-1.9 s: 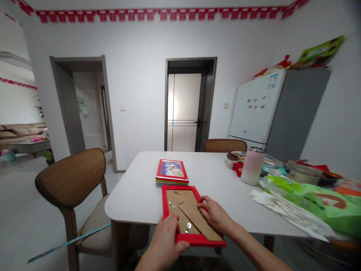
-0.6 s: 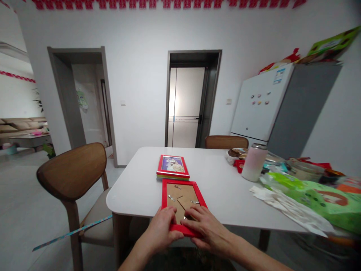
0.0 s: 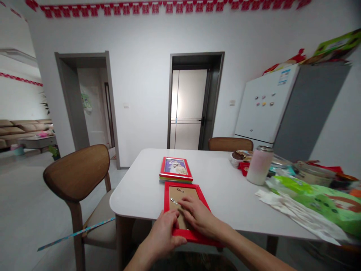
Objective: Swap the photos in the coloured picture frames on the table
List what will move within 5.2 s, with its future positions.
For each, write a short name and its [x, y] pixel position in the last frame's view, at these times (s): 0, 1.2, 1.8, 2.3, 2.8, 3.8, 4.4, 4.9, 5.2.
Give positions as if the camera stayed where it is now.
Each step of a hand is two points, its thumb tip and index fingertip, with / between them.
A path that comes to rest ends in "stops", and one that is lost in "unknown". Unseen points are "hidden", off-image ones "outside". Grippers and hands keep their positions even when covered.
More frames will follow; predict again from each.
red picture frame with photo of couple in red and black: [187, 210] [185, 213] [190, 213] [226, 195] [233, 196] [231, 198] stops
red picture frame for purple wedding photo: [176, 168] [176, 168] [176, 168] [176, 168] [176, 168] [175, 175] [186, 205] [184, 214] [184, 214]
brown backing board of red frame: hidden hidden hidden hidden hidden hidden [186, 204] [183, 213] [184, 213]
left hand: [185, 243]/[179, 229] [186, 248]/[181, 229] [204, 250]/[203, 225] [221, 197]/[204, 182] [228, 216]/[223, 201] unknown
right hand: [184, 210]/[177, 205] [178, 188]/[181, 190] [215, 199]/[212, 199] [237, 202]/[230, 193] [246, 195]/[241, 192] [177, 189]/[174, 188] [204, 193]/[198, 188] [203, 212]/[197, 206] [199, 210]/[194, 207]

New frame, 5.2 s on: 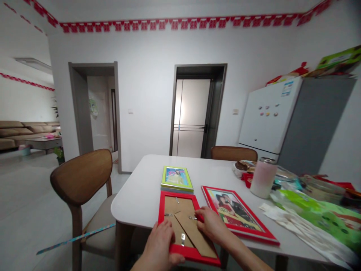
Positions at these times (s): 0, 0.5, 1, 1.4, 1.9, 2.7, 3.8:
brown backing board of red frame: [184, 223] [183, 224] [180, 218] [181, 219] [179, 221] [186, 218] [141, 215]
left hand: [182, 265]/[178, 233] [181, 265]/[176, 238] [180, 266]/[175, 241] [180, 264]/[178, 235] [179, 265]/[174, 229] [177, 240]/[173, 217] [164, 224]/[163, 207]
right hand: [201, 221]/[195, 218] [195, 214]/[192, 213] [183, 239]/[178, 240] [169, 213]/[167, 214] [178, 200]/[177, 201] [191, 221]/[186, 210] [208, 224]/[200, 225]

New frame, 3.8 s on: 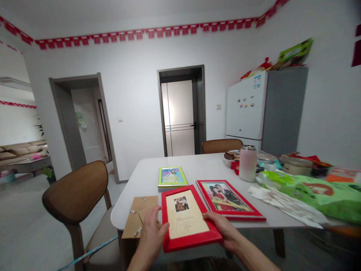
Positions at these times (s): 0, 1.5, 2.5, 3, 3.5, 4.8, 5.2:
brown backing board of red frame: [141, 215] [141, 215] [141, 215] [141, 215] [141, 215] [184, 212] [182, 213]
purple wedding photo with cream back: [186, 214] [162, 217] [185, 206] [187, 211] [185, 214] hidden hidden
left hand: [163, 223]/[161, 207] [155, 238]/[155, 223] [166, 211]/[164, 200] [182, 244]/[176, 220] [184, 247]/[178, 223] [184, 233]/[184, 222] [186, 237]/[185, 234]
right hand: [203, 215]/[196, 217] [190, 217]/[187, 209] [193, 201]/[186, 193] [195, 201]/[188, 203] [192, 205]/[195, 204] [200, 228]/[194, 216] [198, 221]/[193, 216]

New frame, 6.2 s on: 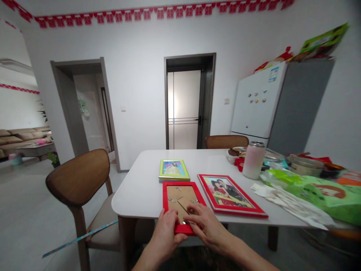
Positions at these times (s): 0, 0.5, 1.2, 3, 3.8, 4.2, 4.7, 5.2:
red picture frame for purple wedding photo: [184, 205] [183, 206] [183, 212] [229, 185] [227, 190] stops
lime green picture frame: [174, 169] [174, 169] [174, 169] [174, 169] [173, 169] [180, 189] [179, 197] [178, 201]
blue photo of woman in yellow dress: [174, 168] [174, 168] [174, 168] [174, 168] [173, 168] [179, 187] [179, 195] hidden
left hand: [186, 238]/[181, 222] [184, 235]/[181, 220] [183, 245]/[179, 218] [218, 201]/[213, 189] [173, 197]/[170, 185] [185, 208]/[184, 191] [193, 217]/[197, 211] [166, 198]/[156, 186]
right hand: [191, 223]/[185, 222] [187, 220]/[181, 218] [174, 199]/[172, 201] [245, 187]/[241, 180] [181, 182]/[177, 175] [196, 208]/[189, 203] [204, 211]/[201, 200] [178, 216]/[177, 194]

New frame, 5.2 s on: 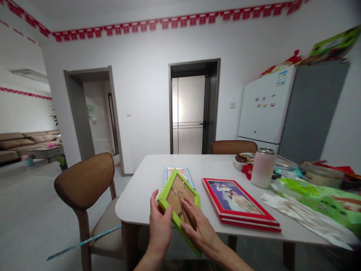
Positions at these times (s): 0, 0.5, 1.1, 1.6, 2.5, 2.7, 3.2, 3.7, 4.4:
lime green picture frame: [182, 209] [184, 215] [187, 217] [184, 215] [182, 214] [183, 215] [182, 216] [182, 214] [185, 214]
brown backing board of green frame: [182, 205] [181, 213] [184, 215] [180, 213] [178, 211] [180, 212] [177, 214] [178, 213] [181, 209]
left hand: [170, 206]/[160, 192] [171, 245]/[163, 221] [179, 249]/[177, 235] [179, 249]/[177, 231] [176, 247]/[173, 235] [177, 247]/[175, 230] [177, 249]/[176, 228] [176, 250]/[175, 226] [177, 242]/[175, 216]
right hand: [182, 225]/[181, 202] [190, 230]/[178, 218] [199, 210]/[195, 211] [190, 227]/[183, 225] [178, 219]/[175, 219] [171, 211]/[169, 212] [176, 196]/[178, 198] [176, 196]/[176, 193] [188, 213]/[187, 213]

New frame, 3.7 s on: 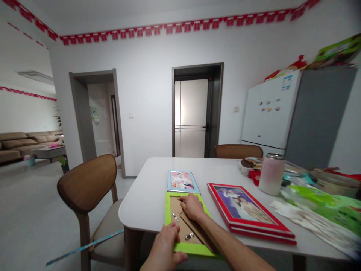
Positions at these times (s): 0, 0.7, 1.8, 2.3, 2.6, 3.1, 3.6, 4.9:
lime green picture frame: [190, 222] [193, 223] [193, 221] [197, 220] [200, 220] [197, 225] stops
brown backing board of green frame: [187, 221] [190, 217] [152, 216] [147, 218] stops
blue photo of woman in yellow dress: hidden hidden [191, 219] [186, 203] [167, 212] [169, 218] [169, 217] [199, 217]
left hand: [184, 262]/[182, 235] [185, 253]/[182, 223] [143, 220]/[143, 208] [199, 222]/[204, 206] [155, 216]/[154, 204] [153, 228]/[152, 219] [164, 244]/[168, 225] [188, 239]/[184, 219]
right hand: [182, 202]/[181, 199] [196, 221]/[195, 222] [211, 220]/[209, 202] [207, 210]/[209, 194] [216, 217]/[211, 207] [214, 226]/[211, 221] [187, 219]/[183, 210] [210, 208]/[200, 203]

